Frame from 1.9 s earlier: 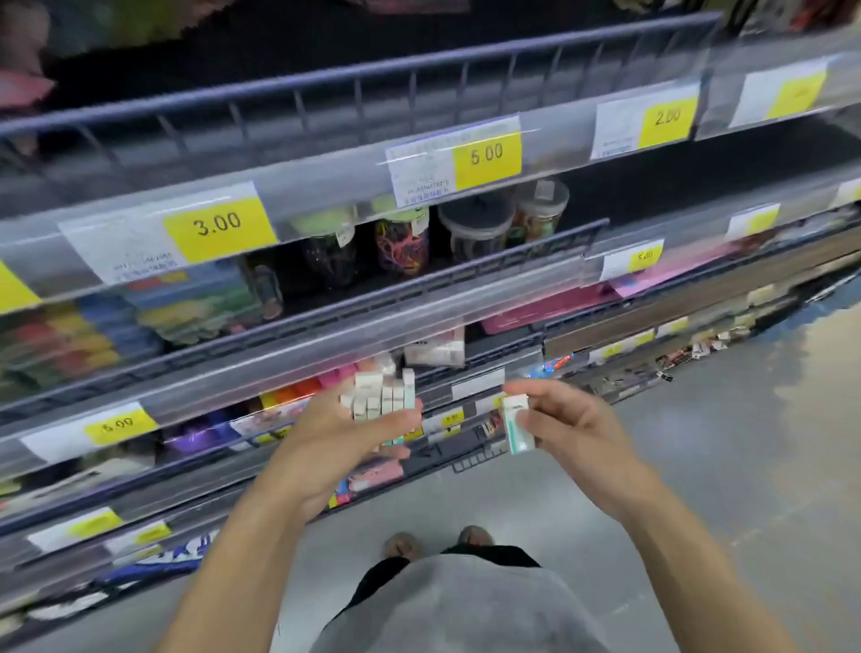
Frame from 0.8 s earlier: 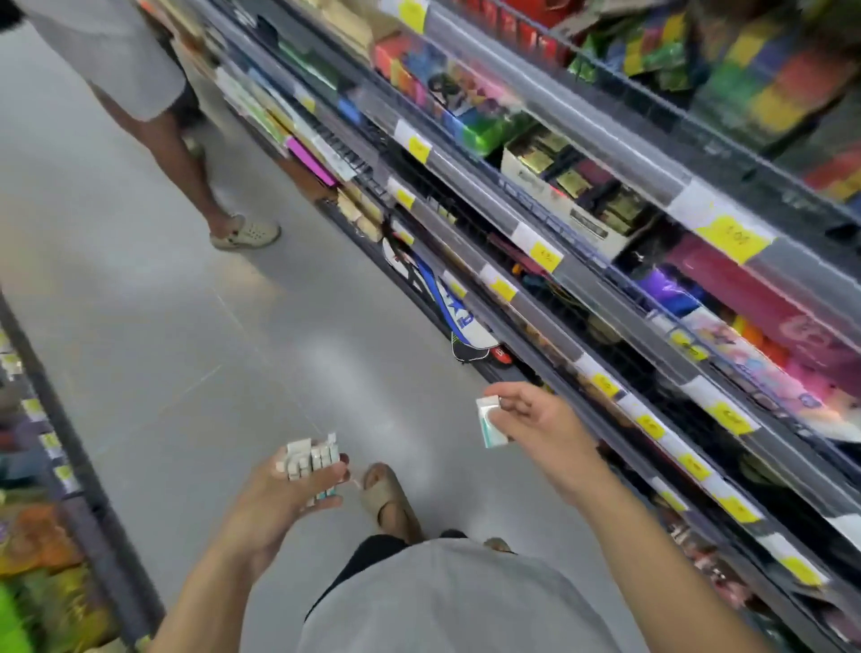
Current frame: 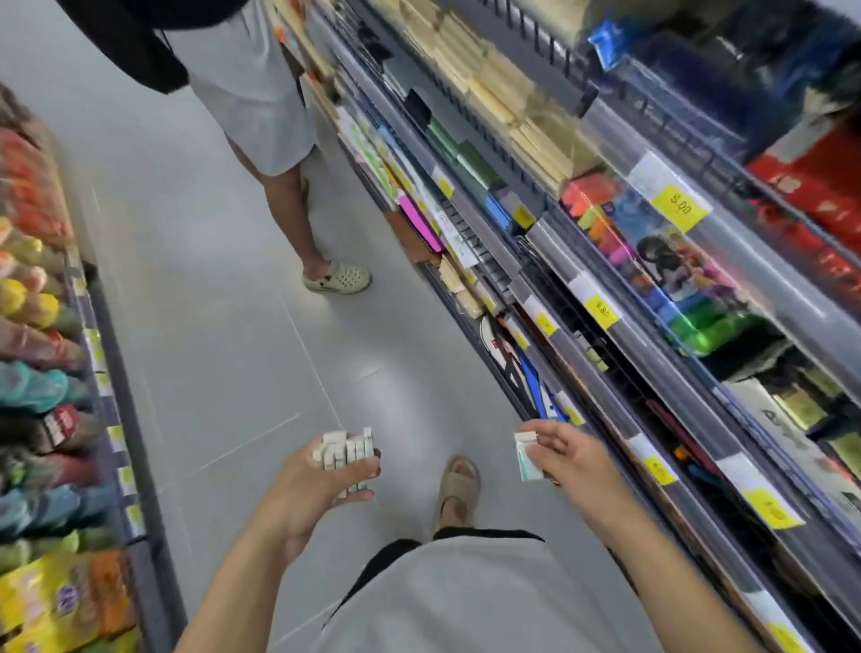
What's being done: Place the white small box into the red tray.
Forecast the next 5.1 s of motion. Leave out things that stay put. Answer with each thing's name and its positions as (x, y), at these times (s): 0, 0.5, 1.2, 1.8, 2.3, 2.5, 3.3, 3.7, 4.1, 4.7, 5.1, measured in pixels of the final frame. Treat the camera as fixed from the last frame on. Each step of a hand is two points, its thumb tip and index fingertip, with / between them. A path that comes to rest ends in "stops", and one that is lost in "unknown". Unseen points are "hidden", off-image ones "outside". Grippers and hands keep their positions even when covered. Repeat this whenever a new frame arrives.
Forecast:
bunch of small white boxes: (346, 451) (422, 161) outside outside outside outside outside outside outside outside outside
small white and teal box: (529, 455) (579, 222) outside outside outside outside hidden hidden hidden hidden hidden
left hand: (376, 471)/(365, 444) (455, 179)/(450, 169) outside outside outside outside outside outside outside outside outside
right hand: (528, 450)/(520, 430) (584, 219)/(580, 184) outside outside outside outside outside outside outside outside outside

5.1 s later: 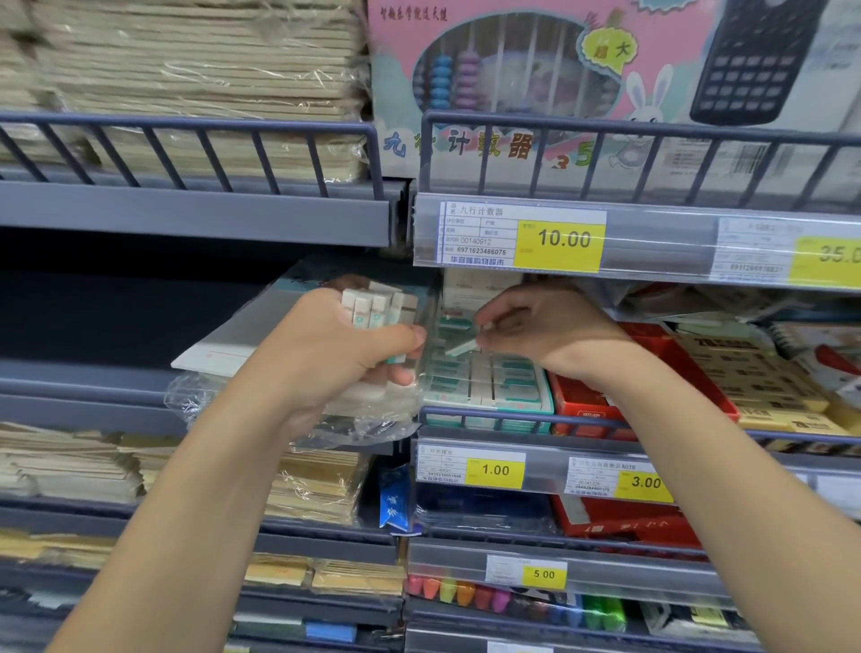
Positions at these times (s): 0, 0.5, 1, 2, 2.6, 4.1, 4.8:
bunch of small white boxes: (379, 308) (402, 316) (396, 303) (400, 310) (410, 312) (427, 298) (403, 295)
small white and teal box: hidden hidden (504, 310) (513, 350) hidden hidden hidden
small white and teal box: hidden hidden hidden hidden hidden (488, 320) (509, 396)
left hand: (421, 341)/(408, 343) (445, 344)/(429, 347) (435, 340)/(431, 337) (451, 328)/(409, 353) (471, 336)/(416, 372) (471, 302)/(459, 323) (441, 304)/(442, 307)
right hand: (474, 339)/(473, 328) (455, 348)/(453, 341) (500, 291)/(483, 277) (493, 358)/(491, 350) (455, 323)/(436, 300) (490, 315)/(491, 301) (492, 391)/(509, 384)

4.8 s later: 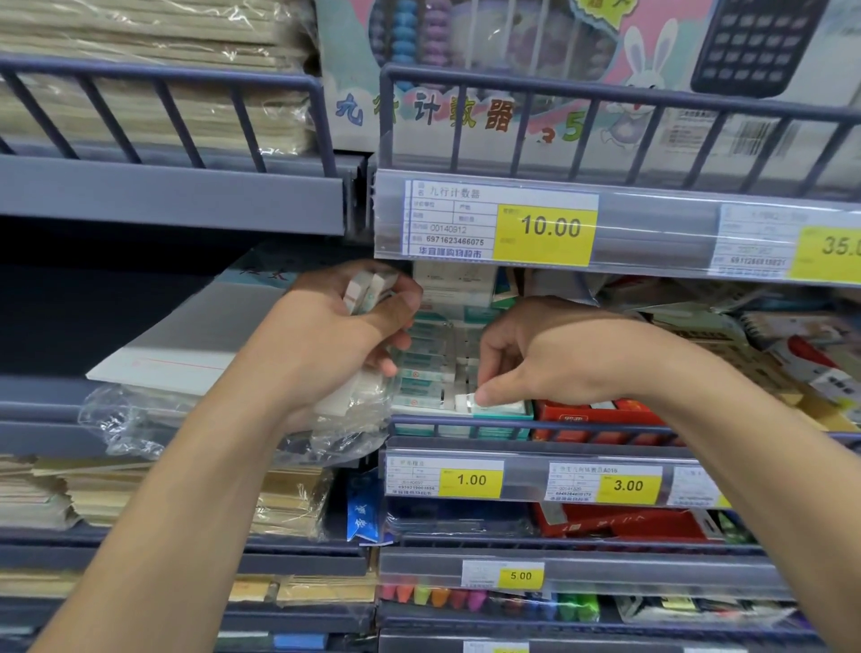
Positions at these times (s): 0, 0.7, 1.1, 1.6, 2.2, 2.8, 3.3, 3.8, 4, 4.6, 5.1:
bunch of small white boxes: (367, 289) (375, 291) (389, 296) (359, 296) (336, 294) (357, 293) hidden hidden hidden hidden hidden
small white and teal box: hidden hidden (417, 303) (433, 326) (447, 392) (424, 406) stops
small white and teal box: hidden hidden hidden hidden hidden hidden hidden (485, 334) (489, 359) (494, 361) (496, 360)
left hand: (410, 300)/(412, 303) (417, 308)/(419, 309) (455, 329)/(440, 342) (440, 323)/(429, 336) (377, 280)/(383, 317) (381, 311)/(377, 303) (445, 269)/(486, 302) (433, 351)/(434, 307) (427, 361)/(437, 334) (424, 361)/(438, 340) (441, 366)/(453, 329)
right hand: (467, 395)/(486, 386) (491, 394)/(509, 402) (442, 343)/(429, 309) (456, 323)/(441, 297) (447, 393)/(448, 380) (435, 400)/(418, 409) (420, 344)/(428, 321) (499, 346)/(483, 325) (490, 362)/(467, 343) (474, 373)/(465, 356) (500, 332)/(485, 322)

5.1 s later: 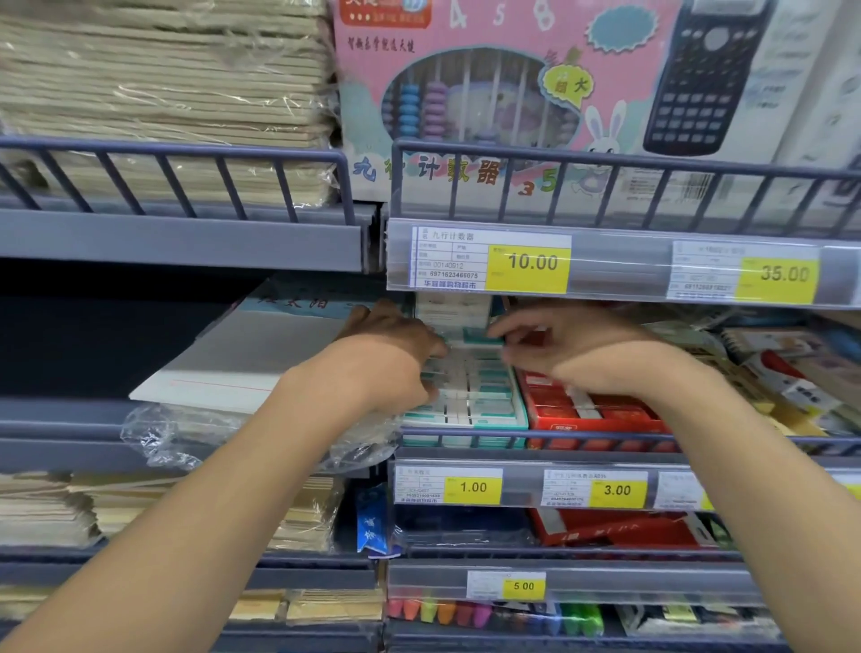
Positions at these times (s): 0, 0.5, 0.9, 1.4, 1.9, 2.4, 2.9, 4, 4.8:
left hand: (442, 384)/(453, 349) (568, 376)/(556, 334) (556, 373)/(546, 348) (560, 375)/(550, 342) (559, 380)/(555, 351) (635, 362)/(628, 323) (698, 398)/(683, 375) (734, 417)/(717, 405) (747, 418)/(736, 397)
right hand: (495, 352)/(481, 343) (592, 364)/(577, 350) (594, 355)/(594, 335) (587, 357)/(585, 356) (595, 358)/(599, 362) (726, 361)/(702, 345) (721, 378)/(693, 374) (763, 394)/(759, 389) (756, 403)/(717, 376)

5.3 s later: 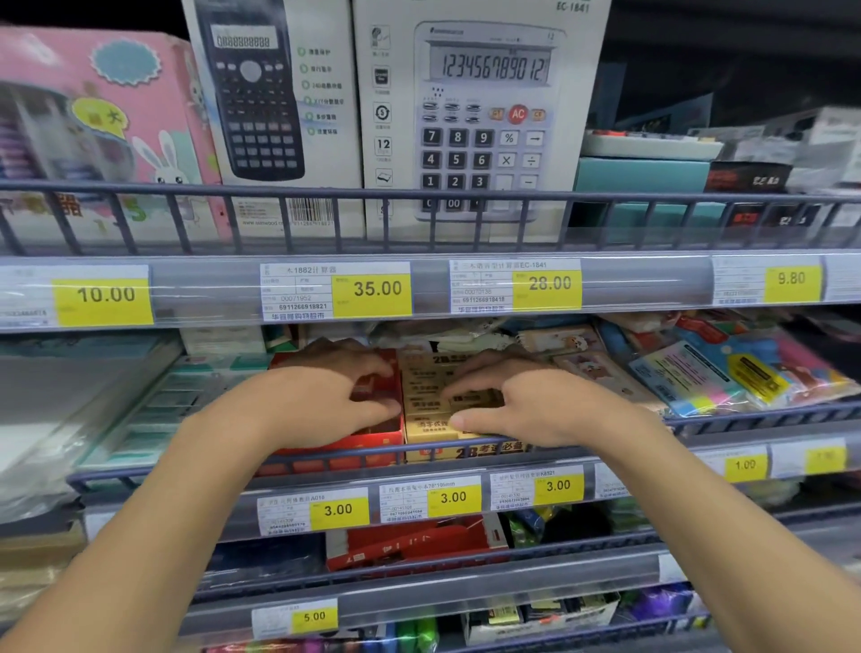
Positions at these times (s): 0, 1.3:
left hand: (403, 404)/(401, 367) (327, 391)/(335, 359)
right hand: (449, 416)/(435, 391) (356, 376)/(352, 355)

